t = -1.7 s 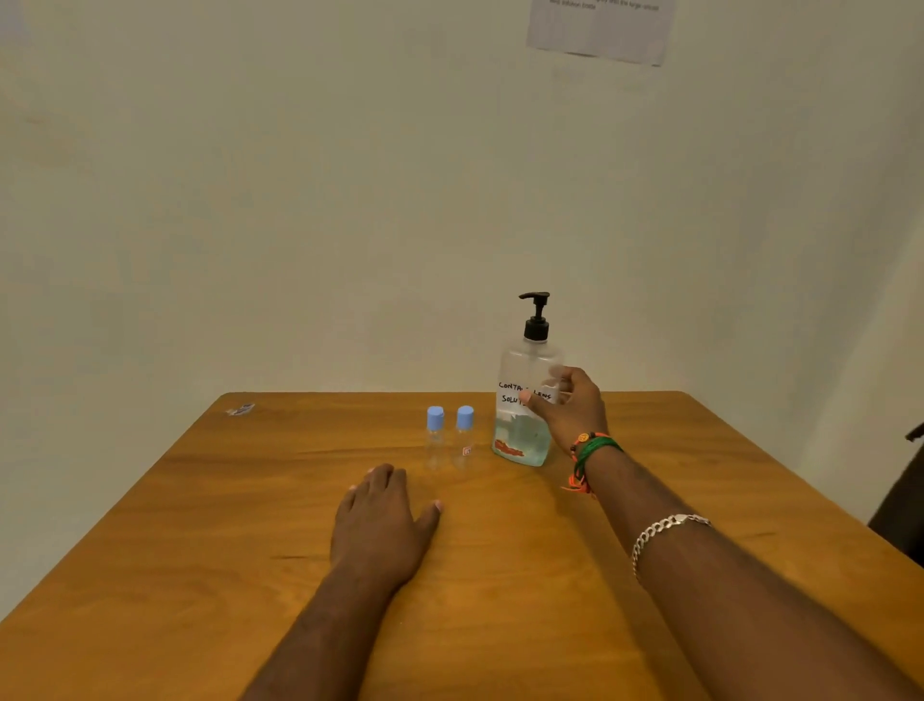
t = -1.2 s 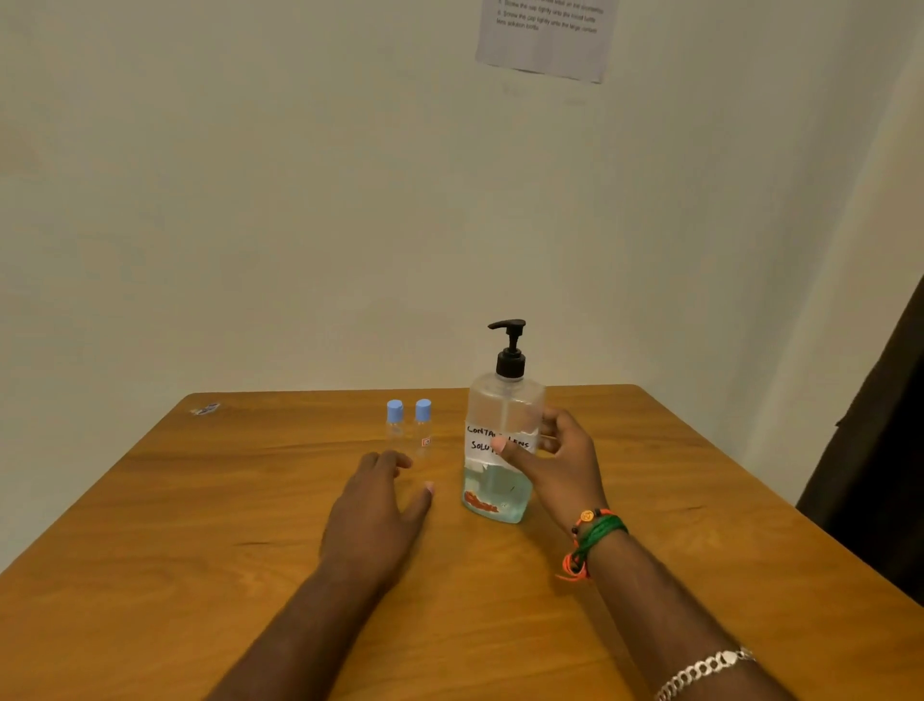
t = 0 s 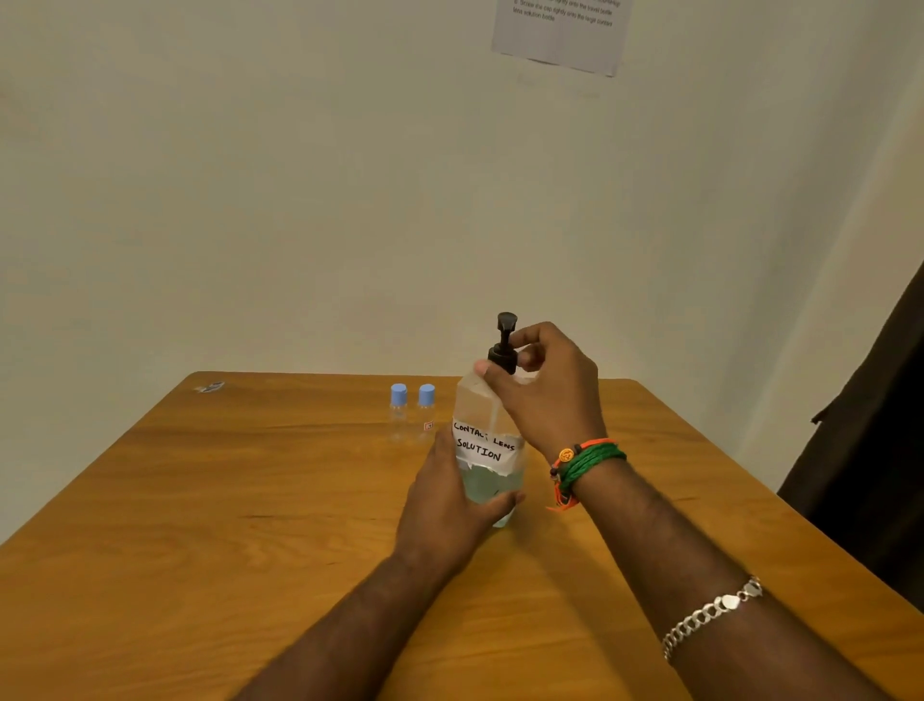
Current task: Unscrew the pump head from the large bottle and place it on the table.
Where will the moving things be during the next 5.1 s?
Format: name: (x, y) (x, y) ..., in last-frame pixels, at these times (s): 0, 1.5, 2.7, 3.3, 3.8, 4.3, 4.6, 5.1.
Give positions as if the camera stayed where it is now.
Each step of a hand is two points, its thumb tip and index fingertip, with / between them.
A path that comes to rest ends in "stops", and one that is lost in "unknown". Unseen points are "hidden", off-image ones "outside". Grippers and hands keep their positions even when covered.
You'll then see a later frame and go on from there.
large clear bottle labeled contact lens solution: (489, 445) (488, 443) (489, 445) (489, 444) (490, 444) (501, 440) (524, 432) (525, 432)
black pump head with tube: (502, 351) (502, 348) (509, 342) (609, 236) (710, 199) (621, 442) (604, 485) (609, 496)
left hand: (529, 493)/(471, 423) (525, 493)/(469, 420) (525, 494)/(470, 421) (526, 496)/(474, 420) (525, 493)/(471, 419) (534, 488)/(485, 423) (551, 480)/(507, 420) (552, 477)/(504, 417)
right hand: (477, 359)/(509, 340) (484, 358)/(511, 334) (495, 350)/(512, 332) (601, 242)/(618, 217) (701, 202)/(728, 182) (605, 438)/(631, 443) (588, 493)/(609, 498) (592, 489)/(610, 489)

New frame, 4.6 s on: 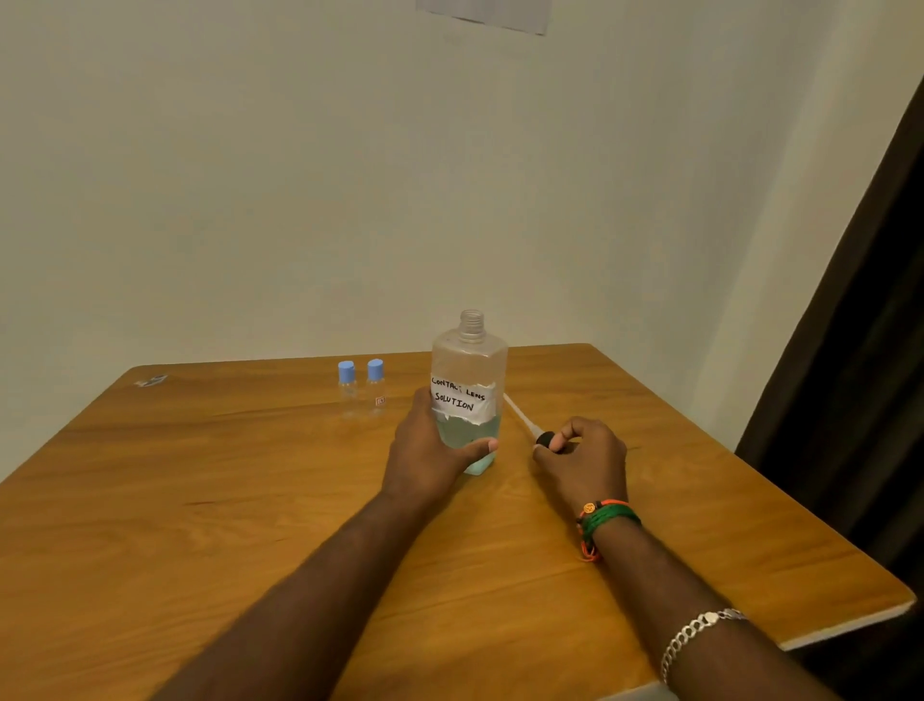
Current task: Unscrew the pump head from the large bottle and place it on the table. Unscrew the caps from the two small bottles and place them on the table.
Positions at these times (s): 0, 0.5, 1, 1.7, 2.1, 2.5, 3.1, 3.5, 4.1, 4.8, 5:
small clear bottle: (348, 400) (348, 400) (348, 400) (348, 400) (348, 400) (338, 421) (343, 443) (340, 444) (336, 443) stops
small blue cap: (346, 371) (346, 371) (346, 371) (346, 371) (346, 371) (336, 395) (363, 422) (359, 420) (352, 422) (350, 429) (355, 430)
left hand: (498, 441)/(453, 387) (499, 438)/(451, 384) (500, 438)/(448, 386) (339, 415)/(326, 408) (357, 398)/(328, 377) (344, 420)/(333, 408) (367, 462)/(353, 435) (357, 453)/(348, 426) (352, 448)/(344, 423) (353, 460)/(343, 423) (352, 460)/(343, 424)
right hand: (537, 451)/(555, 453) (540, 447)/(556, 445) (540, 449)/(557, 446) (356, 448)/(351, 439) (384, 418)/(403, 389) (346, 413)/(362, 399) (345, 418)/(361, 419) (341, 419)/(361, 404) (342, 426)/(351, 401) (349, 437)/(355, 405) (348, 431)/(355, 424)

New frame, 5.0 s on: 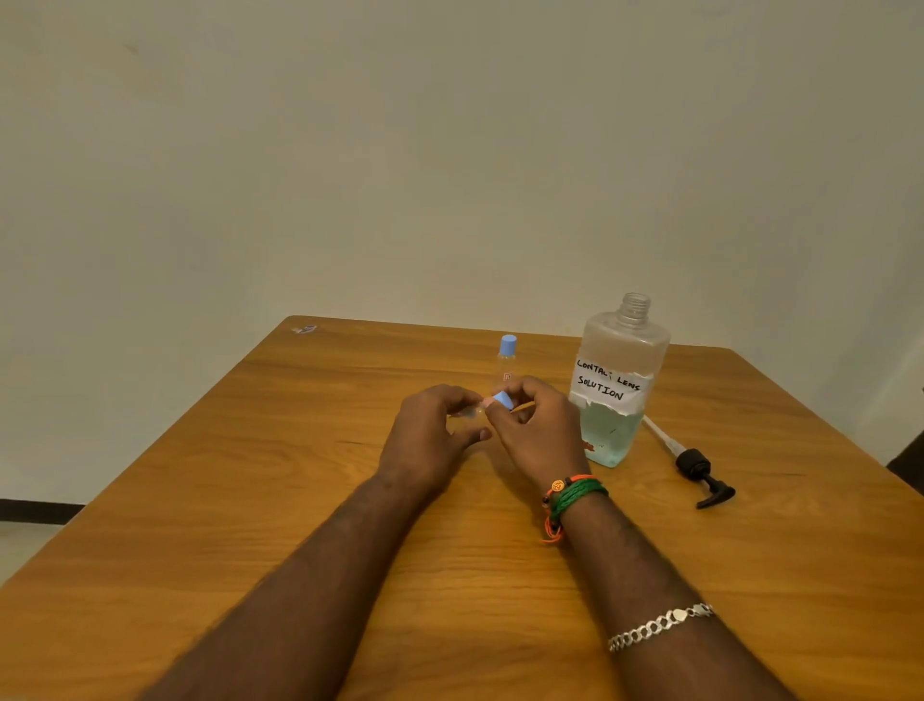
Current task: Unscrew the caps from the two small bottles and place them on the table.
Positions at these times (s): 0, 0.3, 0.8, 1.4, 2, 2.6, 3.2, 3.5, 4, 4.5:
small clear bottle: (466, 413) (456, 405) (397, 394) (411, 398) (412, 397) (412, 391) (411, 384) stops
small clear bottle: (507, 369) (507, 369) (507, 369) (507, 369) (500, 387) (490, 411) (478, 414) stops
small blue cap: (501, 400) (509, 387) (461, 414) (439, 420) (438, 418) (438, 418) hidden hidden hidden hidden
small blue cap: (508, 345) (508, 345) (508, 345) (508, 345) (500, 351) (505, 388) (513, 400) (508, 402) stops
left hand: (485, 430)/(479, 394) (471, 417)/(459, 388) (416, 396)/(397, 388) (427, 417)/(400, 391) (429, 424)/(395, 383) (479, 396)/(449, 347) (511, 429)/(491, 394) (504, 431)/(483, 391) stops
right hand: (489, 400)/(495, 395) (502, 392)/(508, 379) (461, 419)/(461, 405) (434, 432)/(447, 407) (513, 371)/(495, 331) (494, 393)/(498, 368) (506, 408)/(510, 387) (507, 412)/(506, 386) (504, 404)/(505, 391) (508, 411)/(508, 397)

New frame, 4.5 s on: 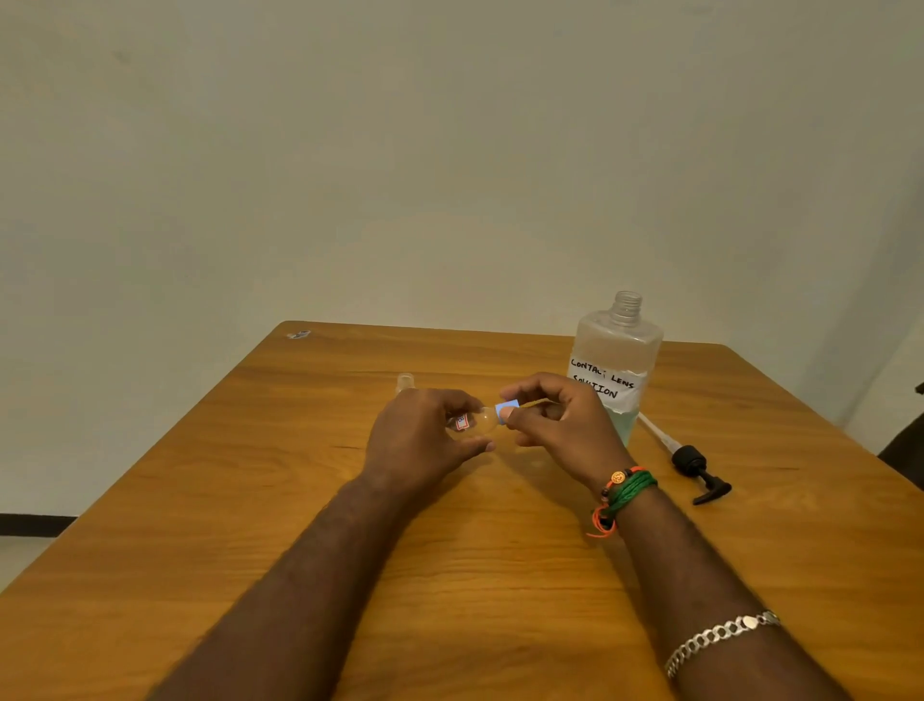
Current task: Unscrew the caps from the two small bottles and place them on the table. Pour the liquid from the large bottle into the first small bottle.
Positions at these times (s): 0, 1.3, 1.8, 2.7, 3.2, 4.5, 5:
large clear bottle labeled contact lens solution: (612, 380) (612, 380) (612, 380) (602, 384) (595, 386) stops
small clear bottle: (469, 419) (452, 388) (449, 394) (492, 410) (493, 408) (502, 421) (501, 424)
small blue cap: (507, 409) (484, 413) (474, 420) hidden hidden hidden hidden
left hand: (496, 437)/(480, 394) (476, 395)/(458, 386) (474, 402)/(454, 390) (516, 425)/(492, 404) (519, 424)/(497, 405) (526, 443)/(499, 414) (528, 443)/(500, 414)
right hand: (503, 412)/(503, 399) (481, 422)/(480, 408) (477, 411)/(480, 387) (577, 387)/(620, 362) (582, 427)/(605, 360) (602, 429)/(605, 359) (601, 427)/(598, 358)

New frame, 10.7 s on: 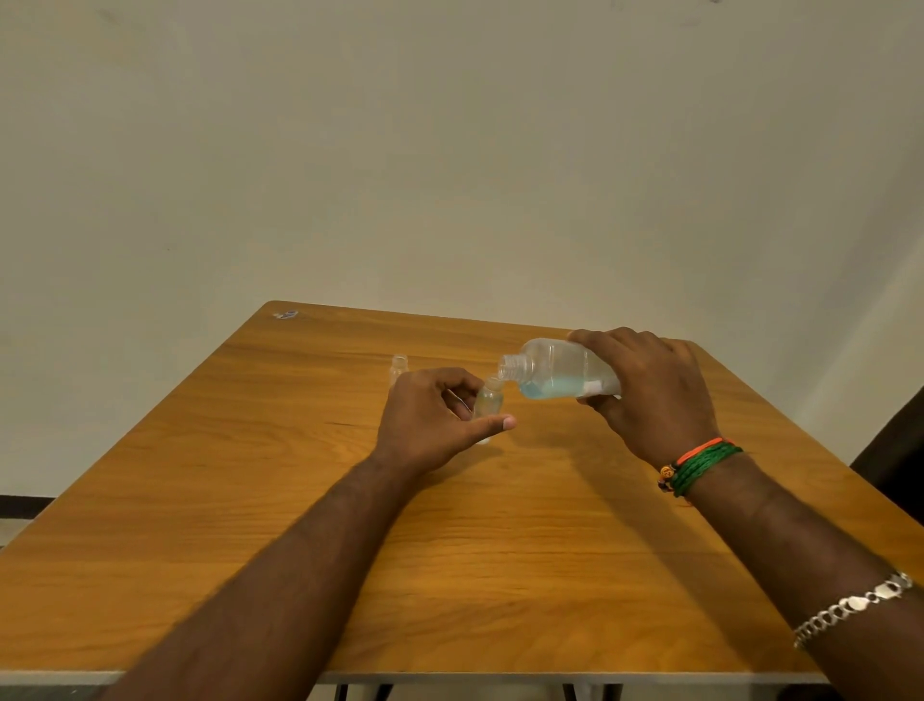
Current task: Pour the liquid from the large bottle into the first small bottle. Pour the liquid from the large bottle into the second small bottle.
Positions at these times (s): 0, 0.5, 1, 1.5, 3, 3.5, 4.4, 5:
large clear bottle labeled contact lens solution: (572, 369) (570, 368) (570, 368) (568, 367) (593, 374) stops
small clear bottle: (399, 371) (399, 371) (399, 371) (399, 371) (399, 371) (399, 371) (399, 371) (454, 381)
small clear bottle: (488, 406) (488, 406) (487, 406) (486, 405) (497, 391) stops
left hand: (515, 418)/(488, 393) (514, 416)/(486, 391) (513, 418)/(487, 391) (513, 417)/(484, 388) (514, 396)/(483, 378) (518, 397)/(490, 378) (407, 364)/(361, 332) (476, 391)/(456, 377)
right hand: (581, 399)/(580, 336) (581, 399)/(579, 334) (582, 397)/(578, 334) (580, 396)/(576, 335) (567, 374)/(609, 355) (569, 376)/(610, 354) (571, 376)/(612, 351) (572, 373)/(603, 353)

